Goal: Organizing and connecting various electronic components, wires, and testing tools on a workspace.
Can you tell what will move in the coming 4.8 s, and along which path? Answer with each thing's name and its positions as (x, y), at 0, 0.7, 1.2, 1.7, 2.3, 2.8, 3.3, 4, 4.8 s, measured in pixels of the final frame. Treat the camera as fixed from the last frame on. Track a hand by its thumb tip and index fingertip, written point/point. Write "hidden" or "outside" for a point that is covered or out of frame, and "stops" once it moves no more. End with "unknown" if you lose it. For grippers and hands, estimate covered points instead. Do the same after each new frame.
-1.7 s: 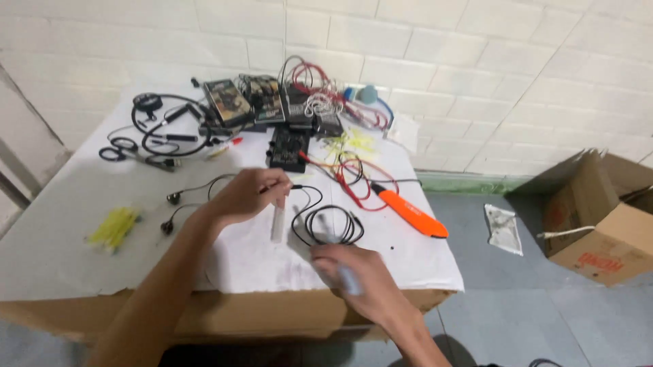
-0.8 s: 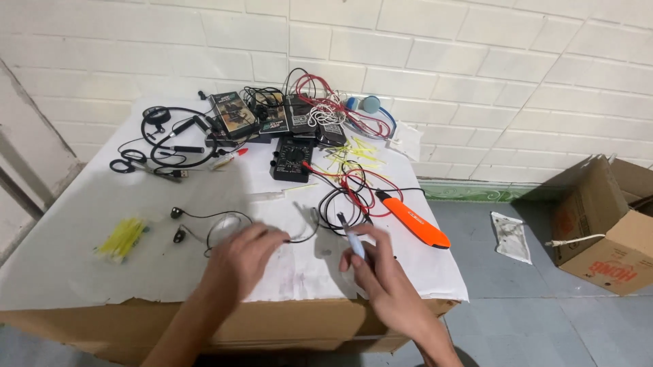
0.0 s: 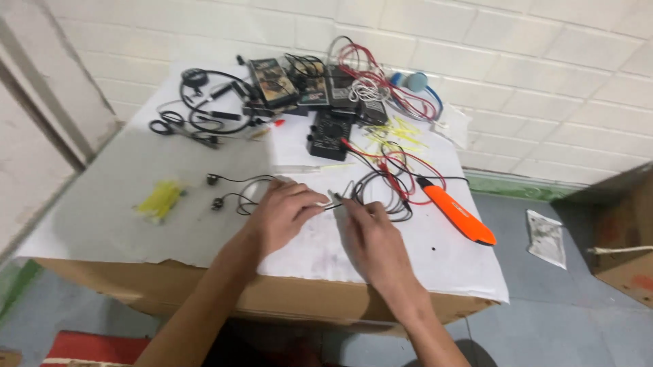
black wired earphones: (281, 200) (285, 202) (286, 200) (309, 205) (306, 211) (272, 206) (265, 208) (246, 207) (235, 209)
light blue pen-shaped tool: (346, 208) (342, 227) (331, 221) (355, 225) (344, 233) (342, 234) (342, 236) (336, 238) (334, 237)
left hand: (322, 210)/(326, 203) (320, 207)/(319, 205) (317, 205)/(318, 205) (318, 206)/(330, 206) (321, 225)/(310, 220) (327, 227)/(319, 224) (327, 230)/(317, 229) (320, 237)/(309, 225) (312, 237)/(302, 230)
right hand: (348, 225)/(340, 203) (342, 238)/(339, 221) (328, 235)/(329, 212) (357, 239)/(357, 220) (353, 249)/(342, 235) (349, 254)/(345, 246) (350, 254)/(345, 247) (347, 255)/(338, 238) (346, 254)/(338, 239)

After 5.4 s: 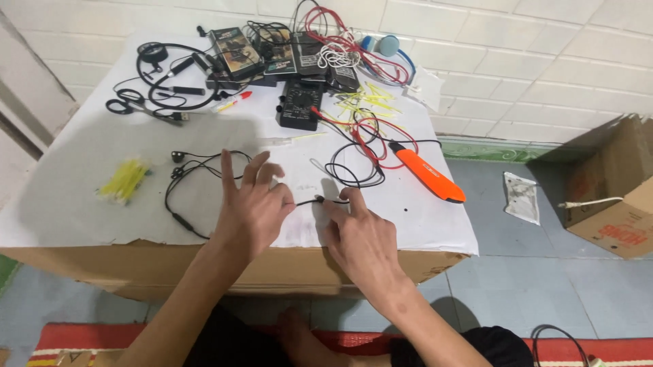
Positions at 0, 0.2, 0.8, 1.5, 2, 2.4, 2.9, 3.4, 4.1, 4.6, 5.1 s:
black wired earphones: (214, 188) (221, 186) (205, 187) (219, 191) (228, 191) (227, 192) (226, 190) (224, 188) (227, 193) (229, 191) (224, 190)
light blue pen-shaped tool: (324, 208) (326, 208) (347, 206) (350, 210) stops
left hand: (292, 207)/(286, 209) (306, 202)/(299, 199) (278, 207)/(265, 203) (300, 195)/(294, 195) (336, 202)/(325, 196) (336, 202)/(324, 199) (334, 206)/(326, 204) (336, 209)/(325, 201) (334, 209)/(324, 206) (333, 213)/(329, 209) (328, 202)/(320, 202)
right hand: (336, 224)/(328, 209) (340, 224)/(330, 209) (358, 221)/(349, 205) (363, 224)/(348, 212) (363, 222)/(349, 210) (363, 225)/(349, 209) (363, 226)/(350, 212) stops

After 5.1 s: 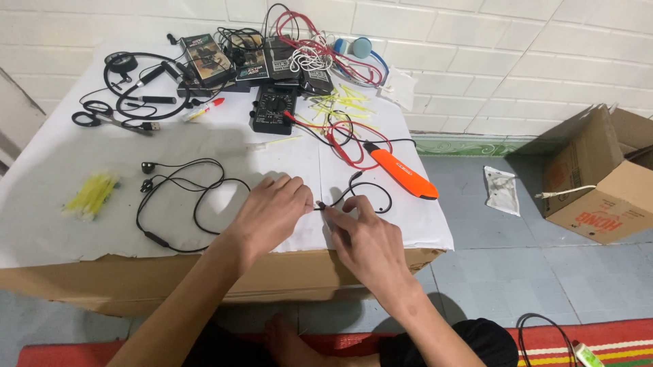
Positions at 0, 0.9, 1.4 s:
left hand: (308, 205)/(300, 206) (289, 201)/(287, 204) (293, 204)/(301, 199)

